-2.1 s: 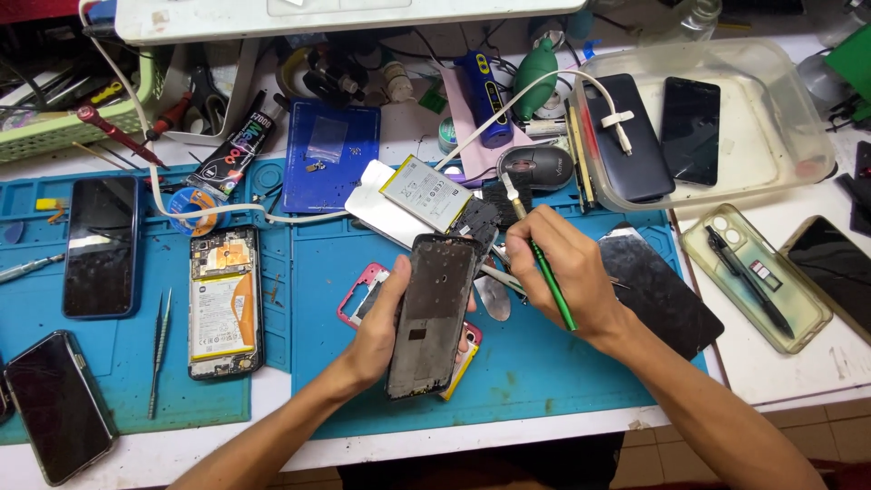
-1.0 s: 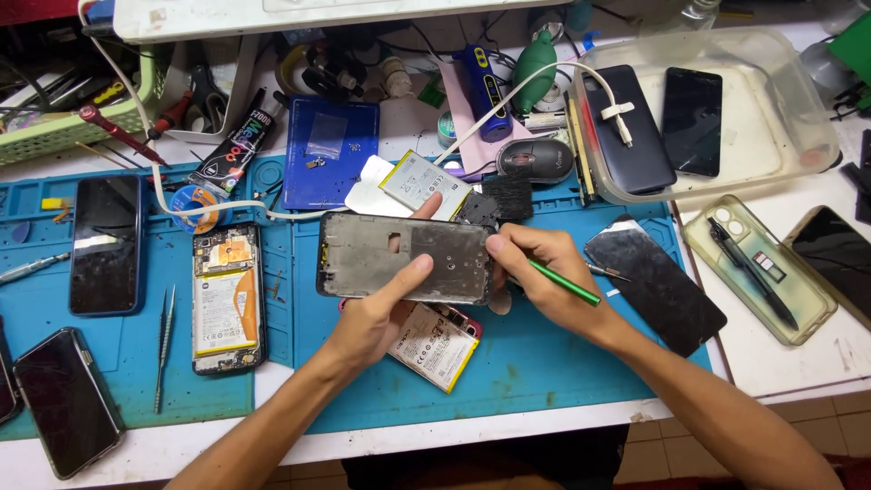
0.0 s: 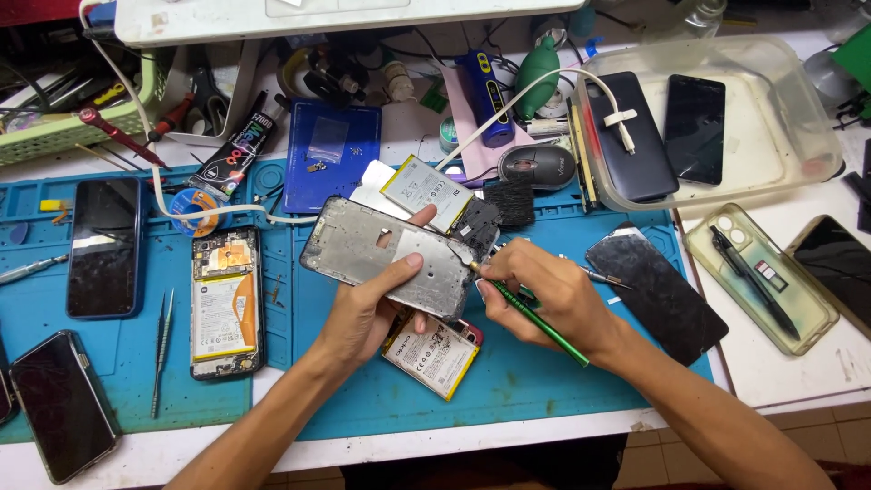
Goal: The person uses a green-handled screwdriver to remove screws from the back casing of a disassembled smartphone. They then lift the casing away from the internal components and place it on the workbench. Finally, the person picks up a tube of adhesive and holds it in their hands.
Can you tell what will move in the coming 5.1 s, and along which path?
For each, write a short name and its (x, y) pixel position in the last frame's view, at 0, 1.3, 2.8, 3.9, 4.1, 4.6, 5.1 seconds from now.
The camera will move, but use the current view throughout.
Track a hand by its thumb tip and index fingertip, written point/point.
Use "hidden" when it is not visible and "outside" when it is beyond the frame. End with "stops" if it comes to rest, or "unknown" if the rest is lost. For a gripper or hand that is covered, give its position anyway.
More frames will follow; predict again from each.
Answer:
gray metal phone casing: (388, 259) (387, 265) (400, 279) (414, 290) (427, 302) (449, 334) (442, 327)
left hand: (424, 262)/(438, 223) (422, 269)/(436, 218) (439, 284)/(449, 234) (459, 287)/(453, 258) (468, 302)/(462, 273) (502, 350)/(508, 322) (484, 312)/(488, 282)
right hand: (482, 283)/(486, 279) (474, 291)/(480, 295) (473, 289)/(483, 296) (473, 294)/(480, 301) (472, 293)/(482, 299) (479, 288)/(482, 286) (474, 289)/(477, 287)

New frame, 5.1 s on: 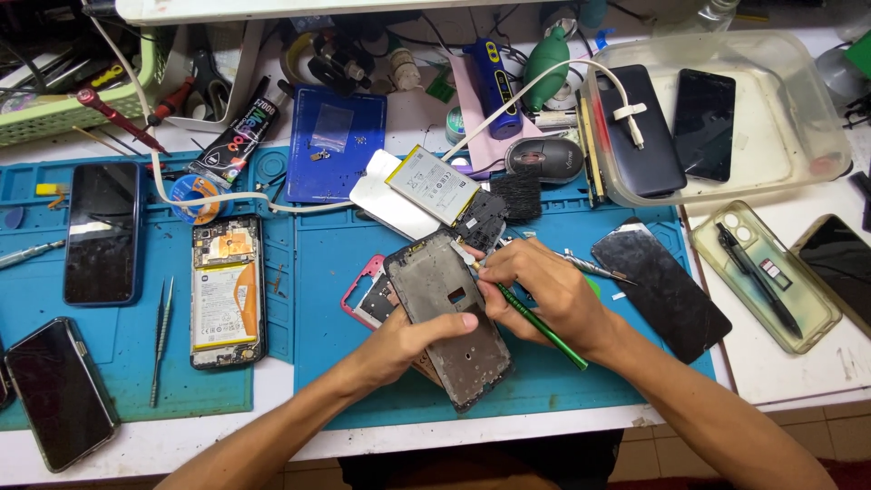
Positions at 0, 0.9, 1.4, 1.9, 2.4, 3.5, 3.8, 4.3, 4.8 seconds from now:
left hand: (491, 305)/(494, 275) (455, 284)/(481, 275) (457, 280)/(478, 273) (456, 281)/(464, 272) (471, 302)/(472, 250) (476, 316)/(480, 293) (467, 295)/(481, 268) (476, 309)/(476, 269) (471, 309)/(470, 268)
right hand: (481, 281)/(484, 280) (479, 275)/(484, 274) (479, 276)/(485, 279) (479, 272)/(483, 274) (471, 278)/(478, 277) (471, 269)/(473, 265) (476, 274)/(484, 271) (470, 280)/(478, 279) (466, 277)/(472, 275)

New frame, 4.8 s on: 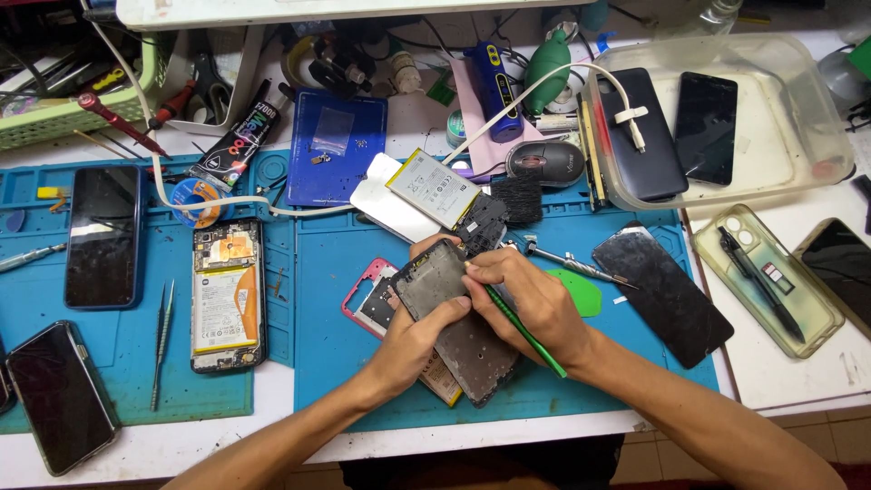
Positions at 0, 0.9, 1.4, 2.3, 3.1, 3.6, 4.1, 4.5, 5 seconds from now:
gray metal phone casing: (455, 324) (454, 327) (455, 342) (455, 390) (454, 394) (452, 409) (447, 407) (442, 367) (444, 217)
green-handled tool: (514, 320) (521, 325) (542, 310) (527, 291) (550, 272) (521, 293) (527, 290) (545, 272) (562, 253)
left hand: (470, 312)/(469, 271) (468, 307)/(477, 277) (490, 314)/(490, 287) (506, 403)/(520, 354) (510, 416)/(518, 380) (511, 433)/(518, 397) (478, 403)/(521, 390) (475, 315)/(502, 348) (422, 231)/(435, 245)
right hand: (466, 280)/(471, 278) (471, 277)/(479, 288) (495, 262)/(494, 259) (472, 294)/(448, 301) (482, 258)/(460, 273) (457, 315)/(482, 328) (476, 315)/(468, 326) (476, 287)/(475, 273) (497, 238)/(523, 227)

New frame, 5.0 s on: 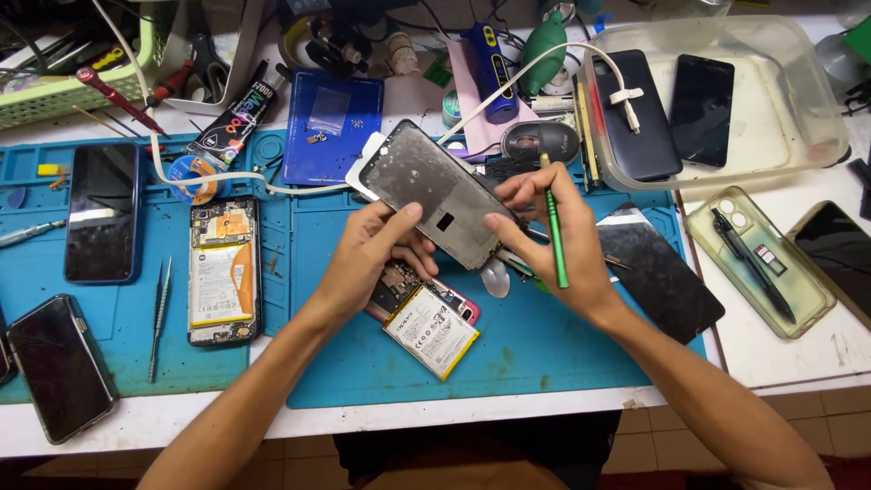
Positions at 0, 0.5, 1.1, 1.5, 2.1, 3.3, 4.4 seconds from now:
gray metal phone casing: (438, 193) (447, 203) (453, 210) (472, 196) (455, 221) (449, 240) (447, 246)
green-handled tool: (554, 229) (514, 246) (517, 244) (533, 242) (516, 246) (506, 255) (507, 264)
small phone circuit board: (396, 282) (396, 282) (396, 282) (396, 282) (395, 271) (420, 230) (445, 241)
left hand: (416, 208)/(430, 223) (439, 226)/(444, 242) (446, 240)/(458, 225) (431, 280)/(434, 260) (398, 288)/(406, 258) (419, 220)/(416, 192) (434, 230)/(434, 221)
right hand: (490, 214)/(516, 203) (455, 260)/(500, 234) (463, 259)/(505, 237) (478, 245)/(521, 225) (464, 266)/(502, 242) (468, 278)/(494, 256) (462, 283)/(493, 259)

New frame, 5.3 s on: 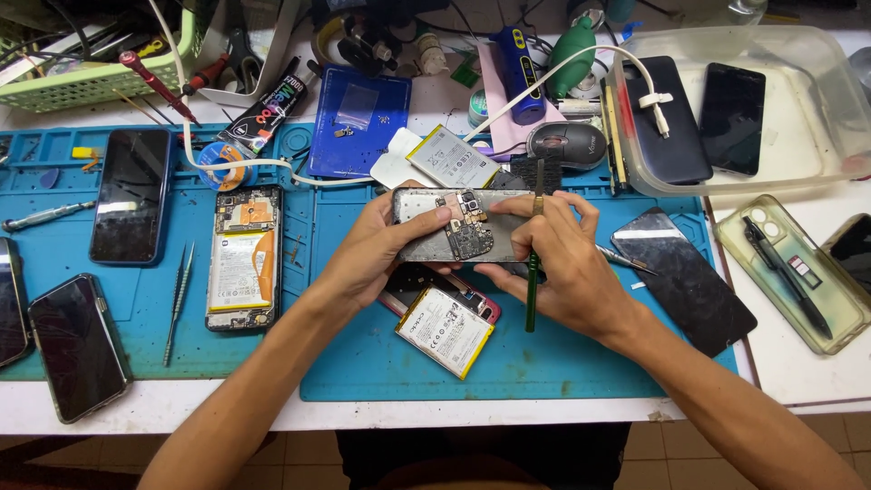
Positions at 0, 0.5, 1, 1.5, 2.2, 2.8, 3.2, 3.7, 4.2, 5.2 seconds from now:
gray metal phone casing: (463, 226) (469, 228) (472, 235) (375, 152) (357, 182) (347, 196) (342, 194) (286, 166) (218, 163) (143, 159)
green-handled tool: (533, 259) (532, 255) (550, 254) (514, 278) (563, 167) (551, 174) (537, 167) stops
small phone circuit board: (465, 226) (488, 228) (507, 229) (486, 273) stops
black adhesive tube: (268, 113) (268, 113) (268, 113) (268, 113) (268, 113) (268, 113) (268, 113) (268, 113) (268, 113) (243, 119)
left hand: (456, 211)/(448, 207) (459, 211)/(460, 206) (482, 255)/(474, 222) (339, 137)/(337, 139) (325, 133)/(375, 134) (321, 140)/(374, 151) (317, 142)/(368, 147) (255, 114)/(271, 71) (216, 123)/(221, 67) (130, 131)/(156, 80)
right hand: (488, 261)/(521, 260) (480, 261)/(520, 254) (503, 241)/(539, 240) (480, 292)/(499, 271) (547, 188)/(561, 193) (551, 195)/(557, 174) (522, 205)/(517, 196) (507, 225)/(505, 219) (419, 180)/(427, 166) (294, 92)/(238, 85)

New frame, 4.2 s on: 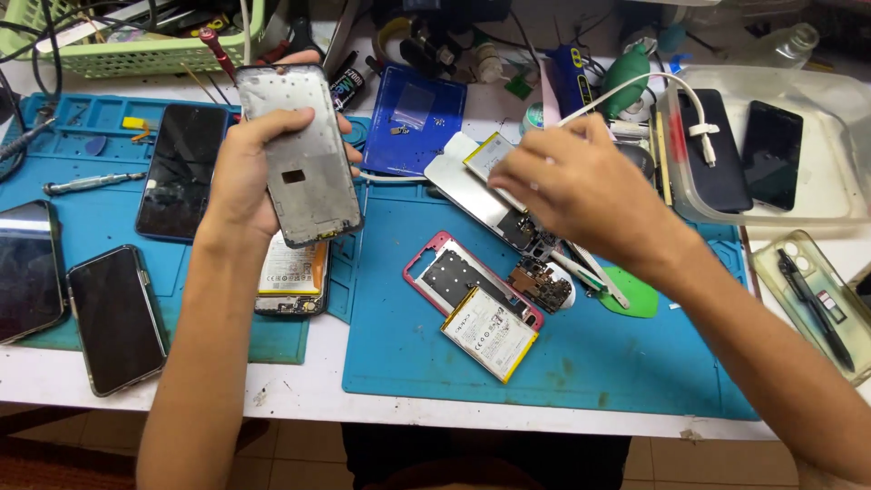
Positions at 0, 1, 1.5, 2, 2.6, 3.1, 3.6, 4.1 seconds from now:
gray metal phone casing: (299, 152) (223, 141) (241, 141) (323, 166) (438, 184) (420, 179) (474, 188) (575, 180)
black adhesive tube: (346, 84) (312, 111) (312, 92) (494, 92) (522, 163) (501, 161) (556, 176) (556, 176)
yellow-edged phone battery: (490, 161) (490, 161) (490, 161) (490, 161) (515, 167) (542, 174) (617, 147) (773, 153)
left hand: (310, 114)/(314, 59) (220, 112)/(244, 65) (245, 114)/(265, 67) (335, 120)/(371, 101) (464, 161)/(483, 107) (438, 156)/(466, 104) (497, 164)/(529, 116) (617, 163)/(640, 114)
right hand: (493, 188)/(501, 176) (361, 89)/(307, 77) (345, 95)/(324, 70) (489, 103)/(482, 86) (526, 203)/(567, 107) (501, 185)/(516, 146) (614, 186)/(618, 141) (726, 171)/(783, 143)

